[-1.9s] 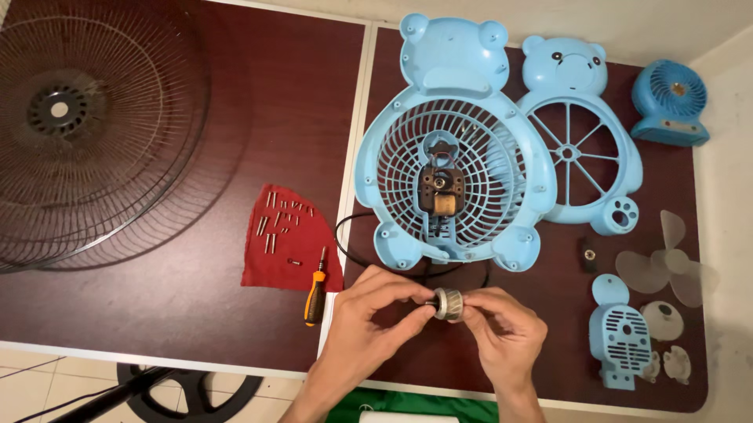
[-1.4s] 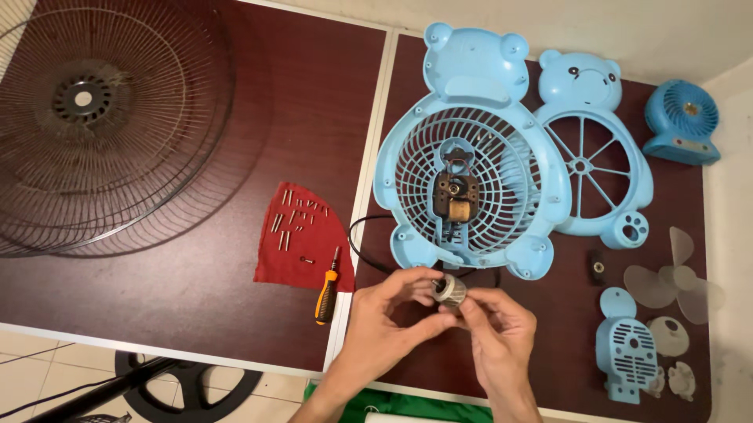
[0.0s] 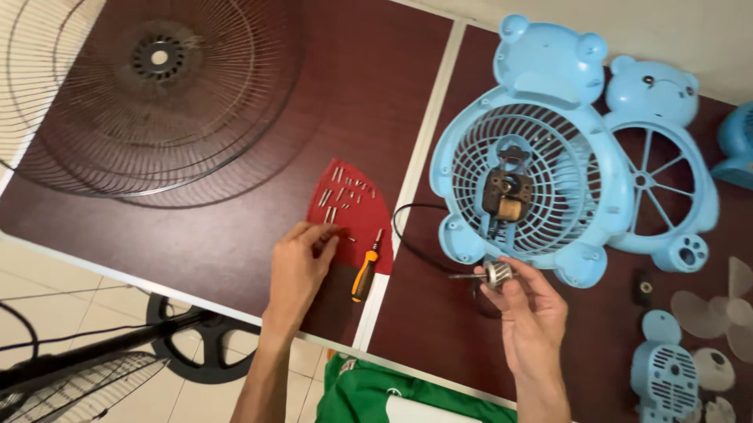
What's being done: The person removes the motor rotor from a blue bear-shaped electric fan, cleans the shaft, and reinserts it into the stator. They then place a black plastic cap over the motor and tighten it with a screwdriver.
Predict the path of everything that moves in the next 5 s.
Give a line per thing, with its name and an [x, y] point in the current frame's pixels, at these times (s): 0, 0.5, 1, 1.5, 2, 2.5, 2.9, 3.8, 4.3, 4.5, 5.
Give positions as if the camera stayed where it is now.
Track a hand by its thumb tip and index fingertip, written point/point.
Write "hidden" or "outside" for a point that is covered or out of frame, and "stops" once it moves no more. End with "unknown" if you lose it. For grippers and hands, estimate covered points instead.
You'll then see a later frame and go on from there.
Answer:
metal motor rotor with shaft: [495, 275] [489, 277] [500, 281] [538, 293] [545, 302] [541, 302] [540, 309] [547, 312] [540, 309] stops
tiny dark washer: hidden hidden hidden [485, 284] [503, 292] [511, 294] hidden hidden hidden [511, 304] [501, 294]
left hand: [337, 239]/[336, 225] [344, 242]/[341, 233] [397, 265]/[397, 260] [480, 293]/[481, 272] [497, 298]/[499, 280] [506, 300]/[506, 281] [525, 316]/[529, 290] [539, 326]/[538, 299] [521, 318]/[517, 292] [511, 315]/[501, 293] [499, 302]/[490, 281]
right hand: [509, 279]/[502, 259] [500, 283]/[495, 260] [514, 288]/[505, 265] [555, 307]/[544, 279] [561, 316]/[554, 285] [548, 317]/[552, 286] [538, 325]/[542, 290] [545, 328]/[549, 293] [545, 325]/[556, 294] [549, 324]/[562, 291] [547, 323]/[563, 293]

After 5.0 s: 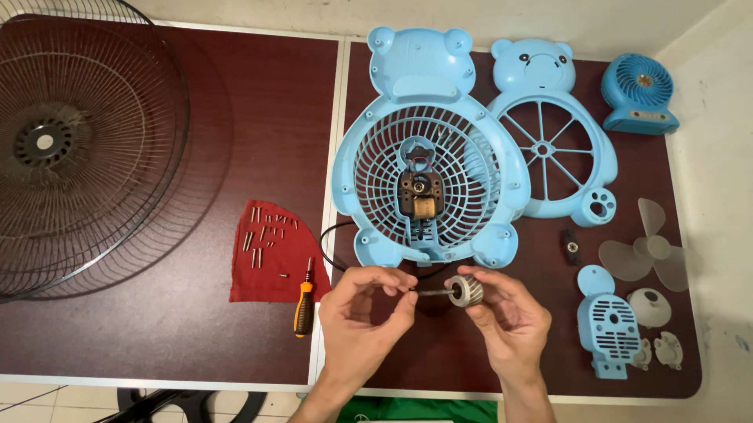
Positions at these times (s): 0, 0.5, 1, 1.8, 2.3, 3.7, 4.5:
metal motor rotor with shaft: [464, 290] [464, 289] [464, 289] [465, 289] [458, 292] [450, 291] [438, 267]
left hand: [413, 298]/[397, 282] [417, 298]/[398, 280] [419, 302]/[398, 282] [420, 299]/[409, 285] [433, 306]/[422, 286] [435, 297]/[430, 278] [427, 282]/[411, 240]
right hand: [469, 304]/[478, 272] [469, 303]/[477, 271] [469, 303]/[478, 270] [468, 302]/[477, 275] [464, 306]/[470, 275] [454, 306]/[460, 275] [440, 287]/[459, 251]

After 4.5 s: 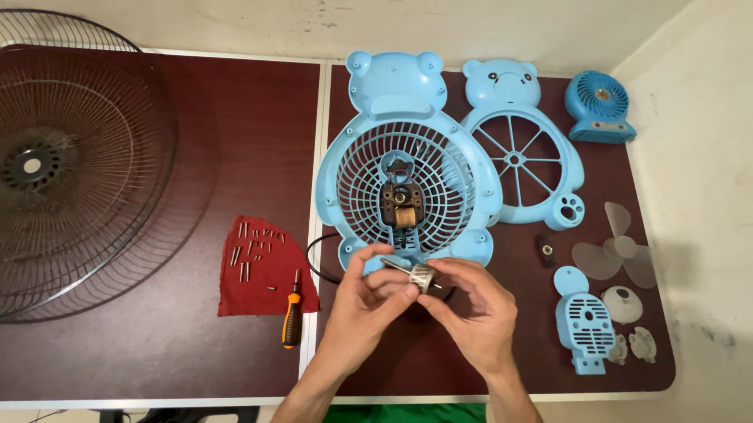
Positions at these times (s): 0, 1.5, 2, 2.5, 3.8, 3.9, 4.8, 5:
metal motor rotor with shaft: [420, 277] [406, 186] [404, 189] [405, 191] [402, 194] stops
left hand: [410, 293]/[394, 254] [403, 193]/[401, 180] [395, 192]/[402, 176] [395, 196]/[404, 179] [391, 193]/[402, 178] [391, 193]/[399, 176] [392, 194]/[394, 176] [392, 194]/[389, 183]
right hand: [423, 297]/[438, 262] [409, 173]/[411, 169] [411, 181]/[412, 176] [410, 190]/[410, 179] [412, 201]/[408, 191] stops

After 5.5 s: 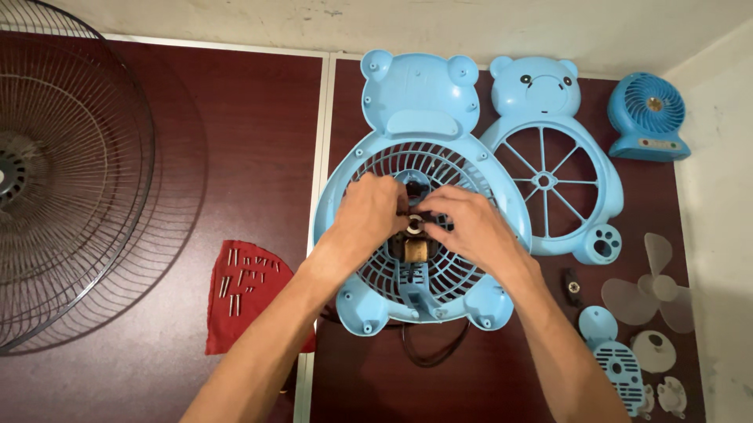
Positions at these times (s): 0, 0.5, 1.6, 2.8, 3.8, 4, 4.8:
left hand: [403, 221]/[401, 209] [401, 218]/[404, 204] [398, 220]/[401, 205] [395, 227]/[395, 216] [406, 234]/[393, 221] [405, 235]/[393, 220] [405, 244]/[403, 216]
right hand: [424, 227]/[420, 208] [423, 231]/[420, 218] [419, 229]/[419, 218] [434, 244]/[429, 212] [437, 243]/[434, 223] [437, 244]/[430, 217] [436, 247]/[433, 213]

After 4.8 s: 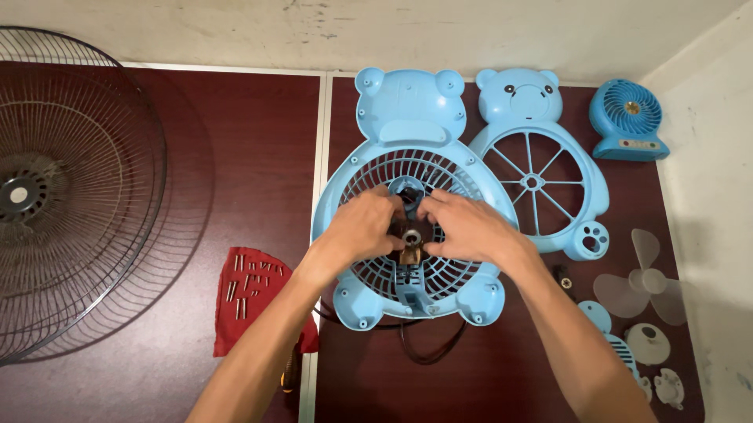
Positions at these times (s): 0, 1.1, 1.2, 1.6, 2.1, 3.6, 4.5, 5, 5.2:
metal motor rotor with shaft: [412, 237] [408, 249] stops
left hand: [397, 247]/[394, 221] [391, 251]/[390, 233] [392, 251]/[390, 232] [392, 258]/[391, 238] [394, 260]/[400, 237] stops
right hand: [426, 249]/[423, 217] [426, 260]/[425, 235] [424, 260]/[425, 235] [431, 266]/[428, 242] [429, 262]/[419, 230] [419, 258]/[419, 223] stops

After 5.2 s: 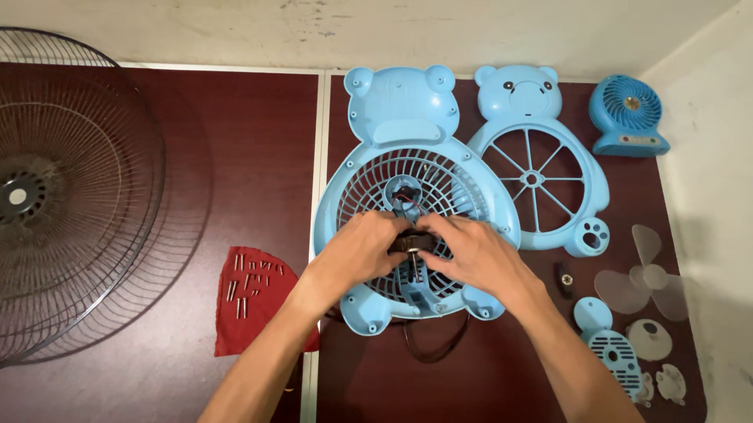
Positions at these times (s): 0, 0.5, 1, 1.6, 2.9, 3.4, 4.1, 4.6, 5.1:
metal motor rotor with shaft: [413, 249] [414, 245] [413, 253] [414, 253] [416, 254] [415, 242] [412, 228] stops
left hand: [406, 256]/[404, 235] [405, 252]/[406, 227] [399, 259]/[409, 235] [399, 263]/[404, 226] [398, 267]/[406, 228] [402, 249]/[406, 215] [387, 227]/[399, 211] [394, 225]/[404, 209] [393, 224]/[404, 210]
right hand: [423, 256]/[423, 225] [423, 249]/[419, 219] [427, 266]/[425, 236] [425, 266]/[425, 231] [426, 267]/[430, 235] [423, 250]/[428, 218] [426, 223]/[419, 210] stops

